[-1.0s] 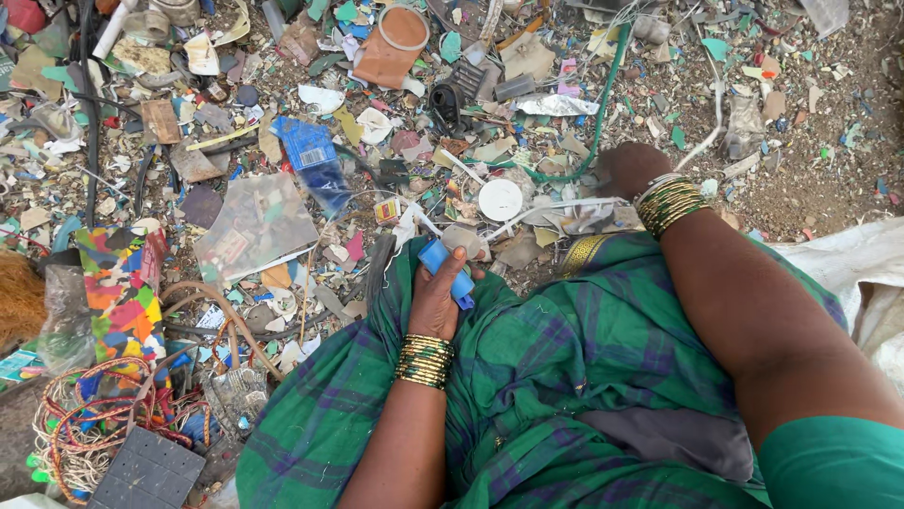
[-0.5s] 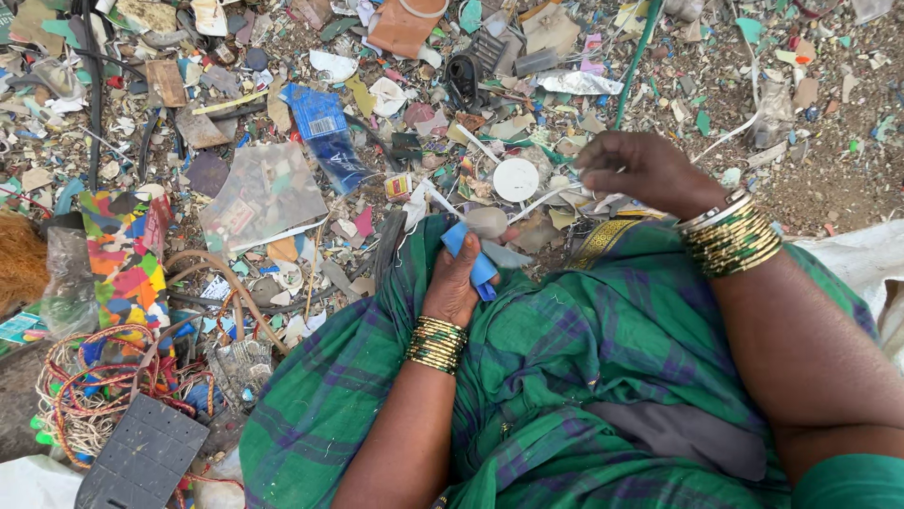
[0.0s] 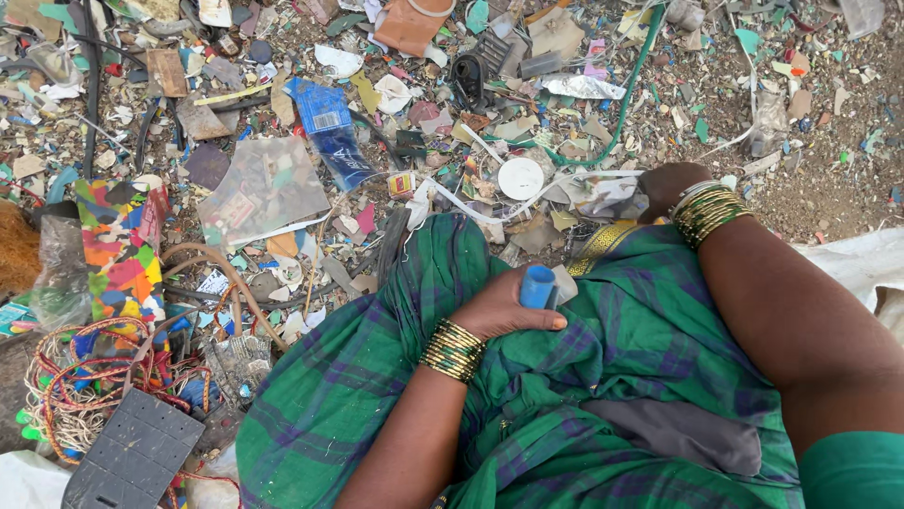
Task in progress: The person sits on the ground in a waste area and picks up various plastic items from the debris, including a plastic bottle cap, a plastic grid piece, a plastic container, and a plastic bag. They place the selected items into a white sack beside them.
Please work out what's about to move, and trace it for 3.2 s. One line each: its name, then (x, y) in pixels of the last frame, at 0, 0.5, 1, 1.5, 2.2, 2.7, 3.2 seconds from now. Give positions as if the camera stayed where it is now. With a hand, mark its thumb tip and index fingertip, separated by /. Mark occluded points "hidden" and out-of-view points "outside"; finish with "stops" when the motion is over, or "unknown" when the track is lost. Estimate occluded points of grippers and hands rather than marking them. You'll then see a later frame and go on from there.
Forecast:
bunch of blue and grey plastic pieces: (541, 287) (478, 247) (466, 245) (450, 249) (463, 250) (443, 242) (464, 240)
long white plastic strap: (551, 188) (487, 114) (517, 80) stops
long translucent plastic shard: (610, 195) (680, 128) (516, 181) (473, 216) stops
white angular plastic shard: hidden (642, 83) (508, 146) (520, 186) (501, 167) stops
left hand: (561, 322)/(557, 285) (505, 258)/(505, 232) (491, 244)/(484, 220) (476, 238)/(461, 223) (487, 242)/(479, 226) (471, 235)/(459, 215) (491, 228)/(485, 225)
right hand: (639, 230)/(646, 195) (689, 148)/(689, 151) (570, 203)/(561, 207) (563, 242)/(557, 210) (536, 203)/(526, 191) (536, 142)/(534, 115) (552, 136)/(551, 133)

